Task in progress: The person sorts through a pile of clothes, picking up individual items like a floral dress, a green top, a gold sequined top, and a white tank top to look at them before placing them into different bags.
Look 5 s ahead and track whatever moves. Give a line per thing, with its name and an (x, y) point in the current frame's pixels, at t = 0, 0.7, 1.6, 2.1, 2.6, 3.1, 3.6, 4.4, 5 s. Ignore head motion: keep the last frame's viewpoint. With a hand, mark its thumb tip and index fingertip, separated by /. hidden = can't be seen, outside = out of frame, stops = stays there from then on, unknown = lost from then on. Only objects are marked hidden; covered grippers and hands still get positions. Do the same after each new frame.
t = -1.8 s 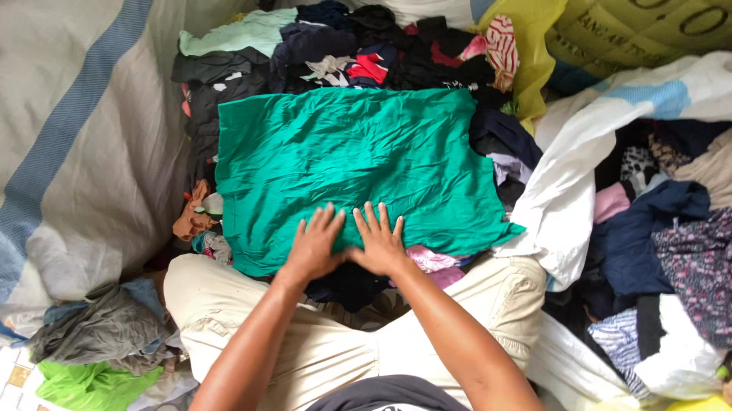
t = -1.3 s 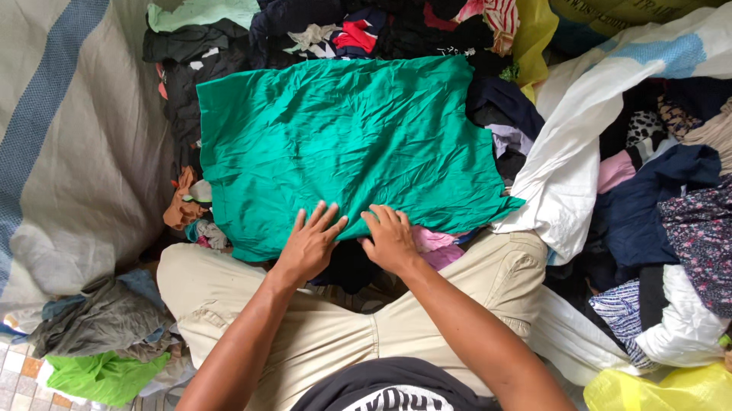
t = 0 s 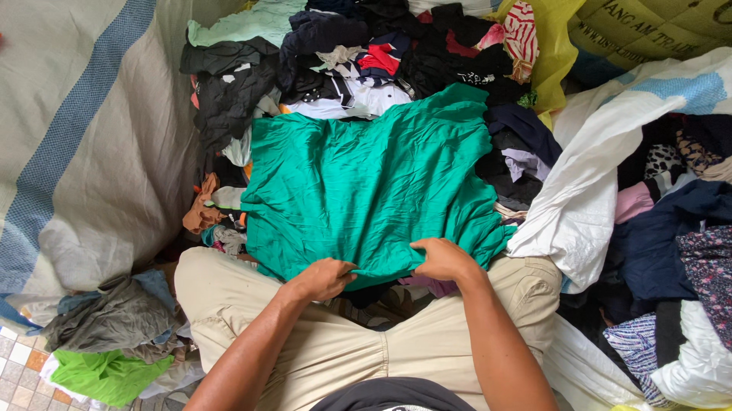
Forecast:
emerald green top: (372, 192) (380, 199) (367, 198) (359, 200) (369, 197) (376, 199) (383, 202) (385, 206) (363, 184)
left hand: (356, 274)/(353, 275) (277, 186)/(247, 175) (303, 228)/(302, 214) (427, 288)/(424, 271) (401, 266)/(400, 263) (303, 262)/(308, 241) (268, 256)/(270, 253) (228, 265)/(240, 254) (243, 225)/(226, 222)
right hand: (420, 271)/(411, 244) (377, 269)/(380, 231) (397, 240)/(399, 223) (482, 215)/(491, 220) (540, 224)/(549, 234) (531, 264)/(539, 272) (566, 273)/(566, 273) (564, 269)/(575, 253) (493, 196)/(515, 189)

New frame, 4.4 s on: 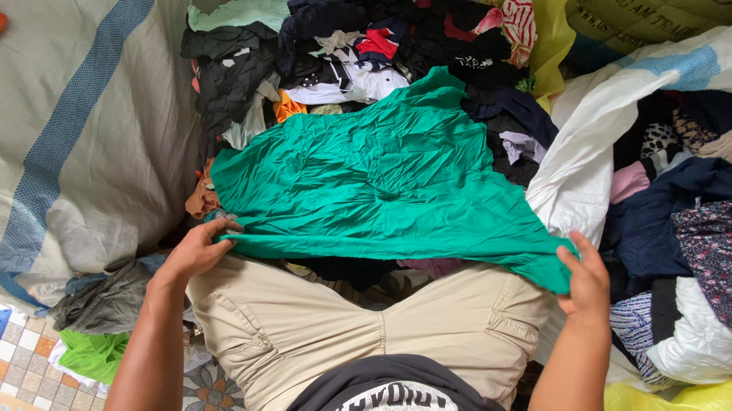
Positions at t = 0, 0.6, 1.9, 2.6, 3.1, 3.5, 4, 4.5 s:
emerald green top: (383, 185) (362, 166) (363, 164) (368, 173) (375, 190) (372, 184) (371, 186) (423, 178)
left hand: (228, 243)/(240, 233) (244, 205)/(227, 203) (290, 166)/(277, 130) (255, 153)/(251, 144) (249, 208)/(250, 202) (265, 188)/(239, 212) (258, 192)/(250, 193) (347, 192)/(323, 184)
right hand: (560, 247)/(572, 231) (491, 179)/(513, 172) (436, 113)/(434, 87) (454, 106)/(457, 95) (458, 200)/(467, 178) (335, 221)/(337, 182) (315, 250)/(315, 198) (365, 258)/(379, 234)

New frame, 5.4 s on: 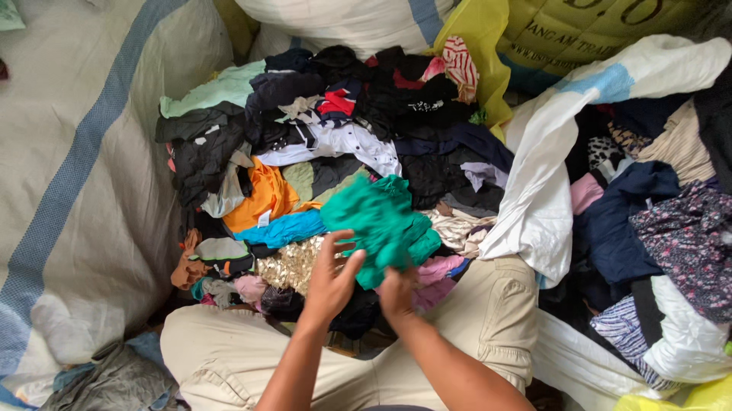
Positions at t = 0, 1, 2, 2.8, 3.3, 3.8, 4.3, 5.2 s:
emerald green top: (380, 226) (405, 245) (350, 247) (360, 243) (354, 239) (360, 244) (360, 244) (355, 252)
left hand: (360, 254)/(349, 238) (420, 299)/(409, 283) (275, 243)/(295, 255) (314, 253)/(310, 259) (299, 256)/(305, 262) (321, 273)/(315, 269) (321, 270)/(316, 264) (313, 258)/(314, 257)
right hand: (382, 260)/(391, 248) (425, 216)/(405, 211) (399, 217)/(391, 217) (395, 227)/(396, 216) (409, 230)/(411, 232) (404, 243)/(406, 243) (405, 244)/(406, 243) (378, 252)/(384, 239)

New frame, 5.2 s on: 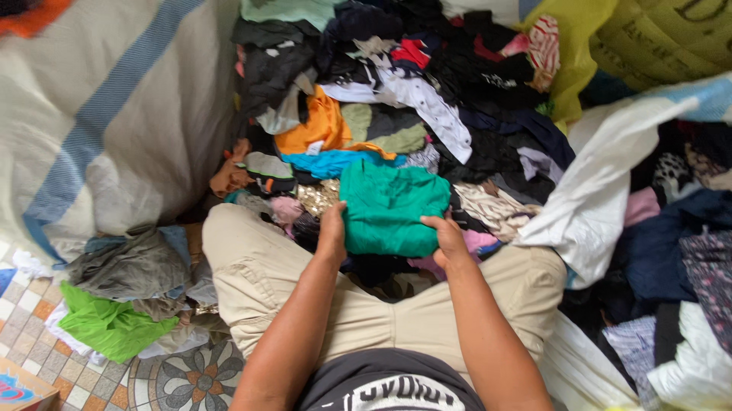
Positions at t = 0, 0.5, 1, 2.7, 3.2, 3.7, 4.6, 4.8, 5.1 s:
emerald green top: (392, 209) (399, 214) (198, 238) (152, 262) (133, 261) (121, 266) (137, 263) stops
gold sequined top: (317, 199) (317, 199) (317, 199) (317, 199) (317, 199) (317, 199) (317, 199) (317, 199) (349, 203)
left hand: (351, 203)/(349, 204) (383, 213)/(383, 201) (236, 278)/(221, 260) (212, 248)/(196, 242) (196, 241)/(175, 236) (195, 228)/(187, 236) (365, 236)/(358, 204) (365, 241)/(366, 206) (367, 229)/(371, 202)
right hand: (417, 214)/(423, 205) (445, 222)/(439, 193) (406, 210)/(382, 206) unknown

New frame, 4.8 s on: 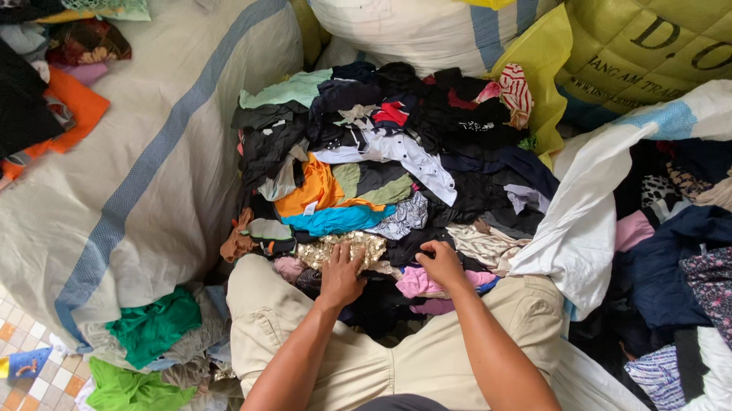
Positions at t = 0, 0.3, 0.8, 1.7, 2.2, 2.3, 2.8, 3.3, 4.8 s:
gold sequined top: (343, 249) (344, 249) (343, 253) (379, 254) (477, 287) (472, 283) (441, 281) (436, 285) (385, 193)
left hand: (366, 283)/(363, 249) (367, 270)/(368, 244) (319, 238)/(327, 234) (397, 292)/(402, 280) (492, 363)/(502, 303) (434, 313)/(446, 281) (400, 308)/(374, 301) (401, 302)/(394, 276) (300, 261)/(303, 246)
right hand: (416, 257)/(421, 248) (418, 261)/(423, 249) (409, 256)/(417, 250) (444, 259)/(450, 240) (549, 243)/(550, 223) (566, 256)/(567, 234) (501, 241)/(530, 231) (432, 284)/(420, 274) (495, 232)/(487, 227)

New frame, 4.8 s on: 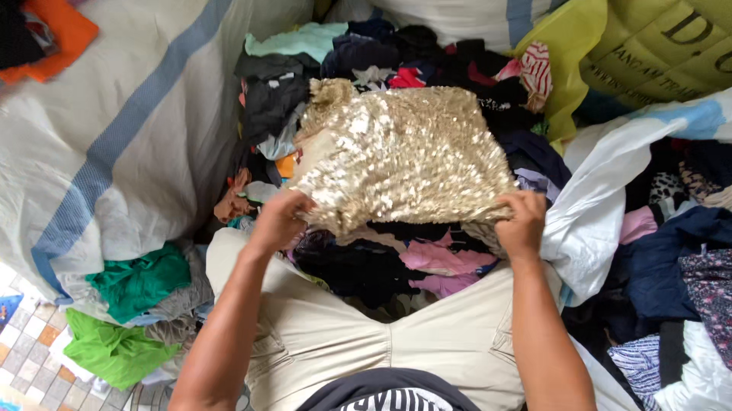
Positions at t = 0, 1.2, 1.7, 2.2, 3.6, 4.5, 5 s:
gold sequined top: (400, 158) (391, 167) (387, 178) (390, 174) (392, 184) (394, 189) (389, 191)
left hand: (303, 221)/(308, 206) (308, 221)/(288, 204) (301, 229)/(279, 219) (328, 241)/(309, 251) (299, 252)/(296, 235) (294, 151)/(294, 145) (303, 134)/(293, 135)
right hand: (505, 209)/(498, 203) (505, 220)/(507, 212) (481, 254)/(485, 249) (470, 253)/(480, 246) (492, 250)/(500, 229) (426, 259)/(429, 228) (432, 218)/(432, 214)

